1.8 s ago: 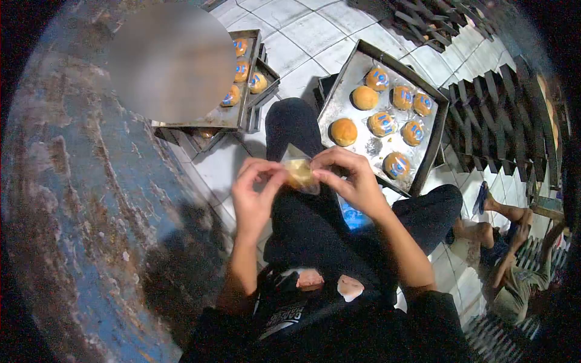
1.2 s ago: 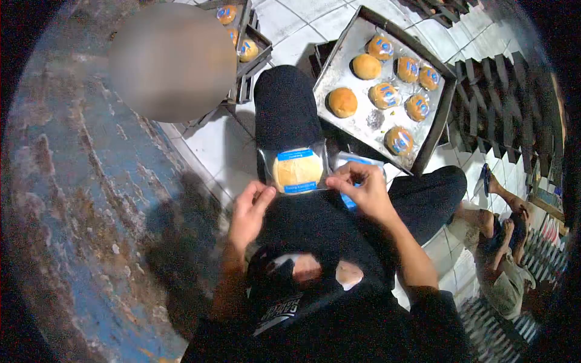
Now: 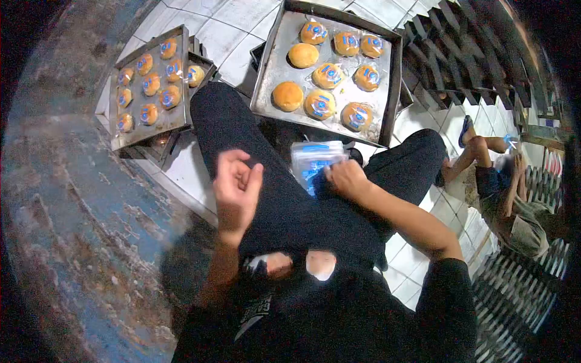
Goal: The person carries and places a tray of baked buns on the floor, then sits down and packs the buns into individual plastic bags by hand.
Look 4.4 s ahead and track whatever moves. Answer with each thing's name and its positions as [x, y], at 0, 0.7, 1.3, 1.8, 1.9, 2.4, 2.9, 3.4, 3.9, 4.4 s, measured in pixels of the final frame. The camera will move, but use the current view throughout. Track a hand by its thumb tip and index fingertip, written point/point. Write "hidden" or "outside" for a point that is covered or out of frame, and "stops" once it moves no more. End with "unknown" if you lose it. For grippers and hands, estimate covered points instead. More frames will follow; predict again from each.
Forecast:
round golden bun: [288, 96] [288, 96] [282, 101] [305, 124] [313, 151] [301, 186] [262, 114] [215, 131] [233, 159] [242, 153]
clear plastic bag with blue label: hidden [299, 142] [240, 141] [260, 148] [283, 185] [305, 184] [264, 124] [223, 139] [237, 157] [245, 153]
left hand: [258, 166]/[246, 157] [274, 156]/[282, 160] [210, 162]/[210, 160] [255, 166]/[254, 149] [260, 185]/[260, 145] [311, 210]/[319, 156] [219, 107]/[247, 84] [161, 145]/[190, 113] [204, 171]/[194, 155] [204, 181]/[202, 188]
right hand: [330, 176]/[333, 174] [347, 106]/[374, 105] [279, 107]/[286, 84] [310, 144]/[312, 82] [324, 164]/[317, 107] [331, 204]/[330, 187] [275, 208]/[271, 194] [246, 178]/[238, 157] [229, 157]/[231, 147] [257, 158]/[258, 150]

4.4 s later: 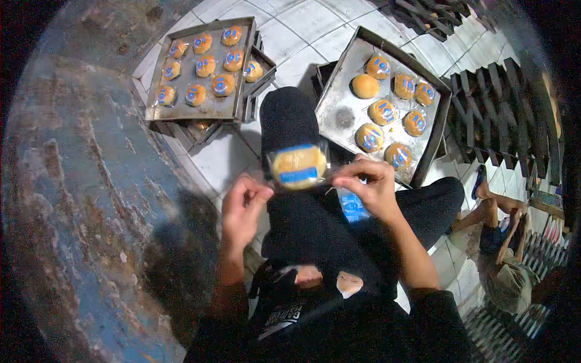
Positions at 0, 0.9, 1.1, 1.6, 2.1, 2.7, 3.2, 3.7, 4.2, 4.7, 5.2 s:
round golden bun: [299, 166] [355, 113] [349, 113] stops
clear plastic bag with blue label: [299, 166] [356, 113] [349, 113] stops
stack of printed plastic bags: [354, 201] [354, 201] [354, 201] [359, 199] [354, 202] [352, 203] [354, 202] [406, 167] [398, 155] [379, 166] [360, 190]
left hand: [269, 188]/[263, 194] [286, 190]/[271, 183] [284, 193]/[269, 183] [347, 189]/[344, 172] [353, 177]/[353, 174] [353, 181]/[356, 179] [354, 200]/[360, 188] [377, 198]/[375, 173] [403, 169]/[395, 138] [387, 175]/[378, 155] [365, 192]/[360, 178]
right hand: [335, 183]/[336, 175] [365, 126]/[372, 117] [375, 143]/[380, 128] [365, 198]/[376, 182] [377, 192]/[374, 182] [375, 202]/[372, 190] [372, 209]/[372, 184] [438, 191]/[436, 179] [485, 202]/[471, 164] [402, 185]/[403, 168] [380, 203]/[383, 194]

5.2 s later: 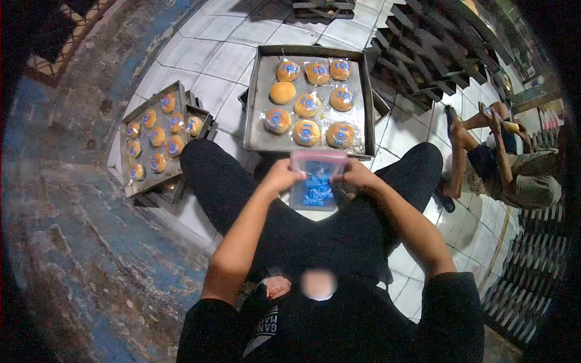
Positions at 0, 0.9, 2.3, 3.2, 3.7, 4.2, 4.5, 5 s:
round golden bun: [282, 93] [282, 93] [271, 86] [299, 165] [277, 122] [247, 115] [213, 122] [208, 140]
clear plastic bag with blue label: hidden [313, 177] [233, 139] [306, 174] [280, 130] [252, 125] [224, 130] [218, 146]
stack of printed plastic bags: [317, 181] [319, 198] stops
left hand: [306, 177]/[301, 168] [283, 161]/[271, 146] [212, 140]/[212, 138] [298, 192]/[309, 157] [238, 119]/[276, 111] [206, 118]/[245, 97] [172, 131]/[207, 104] [164, 146]/[179, 120]
right hand: [331, 180]/[332, 173] [323, 159]/[315, 150] [264, 87]/[277, 74] [327, 171]/[308, 134] [286, 172]/[275, 157] [259, 175]/[246, 164] [237, 224]/[229, 200] [228, 225]/[220, 200]

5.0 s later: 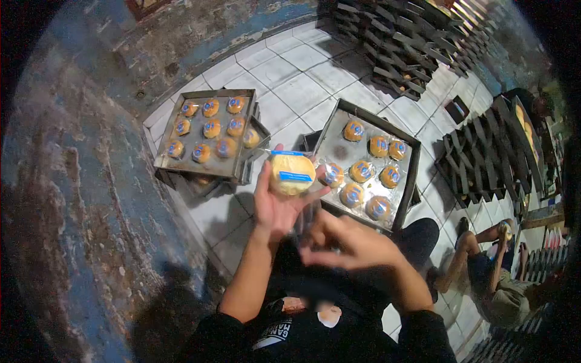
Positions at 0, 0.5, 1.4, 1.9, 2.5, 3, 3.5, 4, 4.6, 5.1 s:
bun in a clear wrapper with blue label: [351, 195] [351, 195] [351, 195] [351, 195] [351, 195] [351, 195] [340, 160] [214, 116] [212, 143] [221, 144]
round golden bun: [332, 175] [332, 175] [332, 175] [332, 175] [332, 175] [332, 175] [322, 128] [175, 111] [182, 151] [191, 153]
clear plastic bag with blue label: [332, 175] [332, 175] [332, 175] [332, 175] [332, 175] [332, 175] [322, 128] [175, 111] [182, 151] [191, 153]
round golden bun: [292, 172] [269, 199] [286, 223] [292, 235] [363, 141] [348, 148] [341, 113] [183, 81] [172, 137] [179, 138]
clear plastic bag with blue label: [292, 179] [269, 197] [286, 218] [292, 233] [363, 141] [348, 148] [341, 113] [183, 81] [172, 137] [179, 138]
square metal baking tray: [363, 166] [363, 166] [363, 166] [363, 166] [363, 166] [363, 168] [355, 144] [216, 88] [208, 127] [210, 132]
square metal baking tray: hidden hidden hidden hidden hidden hidden [413, 197] [362, 169] stops
left hand: [264, 161]/[286, 146] [231, 193]/[270, 184] [260, 216]/[258, 220] [274, 241]/[269, 244] [286, 226]/[277, 219] [362, 204]/[358, 209] [338, 178]/[336, 176] [223, 135]/[229, 134] [220, 145]/[226, 144] [248, 181]/[252, 182]
right hand: [310, 260]/[315, 239] [289, 210]/[285, 195] [313, 211]/[312, 210] [314, 233]/[315, 229] [371, 147]/[378, 144] [419, 206]/[419, 203] [436, 198]/[430, 197] [418, 195]/[413, 194] [393, 200]/[389, 202] [346, 251]/[349, 251]

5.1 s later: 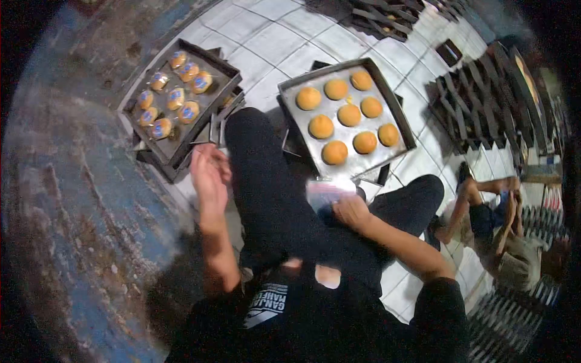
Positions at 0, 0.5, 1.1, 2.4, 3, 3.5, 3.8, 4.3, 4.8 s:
stack of printed plastic bags: [327, 199] [327, 199] [343, 210] [336, 203] stops
round golden bun: [334, 152] [334, 152] [334, 152] [334, 152] [333, 152] [369, 124] [365, 148] [340, 205] [323, 133]
clear plastic bag with blue label: hidden [355, 191] [403, 163] [371, 162] [292, 128] [300, 123] [326, 158] [354, 213] [330, 145]
left hand: [207, 149]/[213, 148] [329, 194]/[321, 174] [337, 216]/[341, 205] [353, 166]/[359, 170] [277, 139]/[275, 139] [294, 138]/[296, 138] [320, 164]/[322, 148] [346, 221]/[359, 193] [298, 116]/[328, 106]
right hand: [336, 207]/[340, 207] [376, 190]/[374, 189] [420, 169]/[411, 168] [396, 174]/[398, 183] [338, 139]/[348, 136] [383, 113]/[376, 101] [378, 155]/[385, 118] [378, 237]/[367, 215] [331, 219]/[332, 202]

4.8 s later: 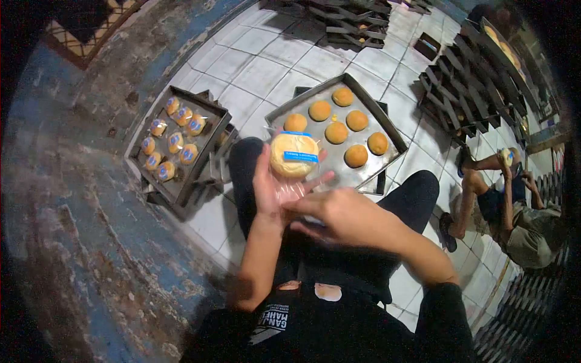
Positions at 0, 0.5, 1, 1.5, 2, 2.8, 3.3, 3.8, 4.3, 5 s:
round golden bun: [294, 154] [254, 152] [235, 161] [242, 196] [258, 192] [272, 209] [302, 208] [306, 192] [339, 149] [338, 163]
clear plastic bag with blue label: [293, 163] [255, 160] [238, 168] [244, 195] [258, 189] [273, 207] [303, 208] [309, 192] [339, 150] [338, 163]
left hand: [263, 144]/[291, 129] [223, 148]/[243, 128] [204, 160]/[221, 138] [220, 201]/[220, 188] [241, 195]/[238, 186] [257, 225]/[257, 231] [259, 203]/[250, 194] [296, 192]/[292, 172] [313, 220]/[335, 203] [351, 260]/[363, 195]
right hand: [302, 229]/[302, 213] [297, 277]/[293, 257] [277, 279]/[270, 260] [263, 188]/[266, 179] [268, 182]/[266, 173] [294, 209]/[296, 205] [329, 190]/[322, 184] [364, 183]/[350, 161] [347, 149]/[351, 138] [335, 185]/[338, 173]

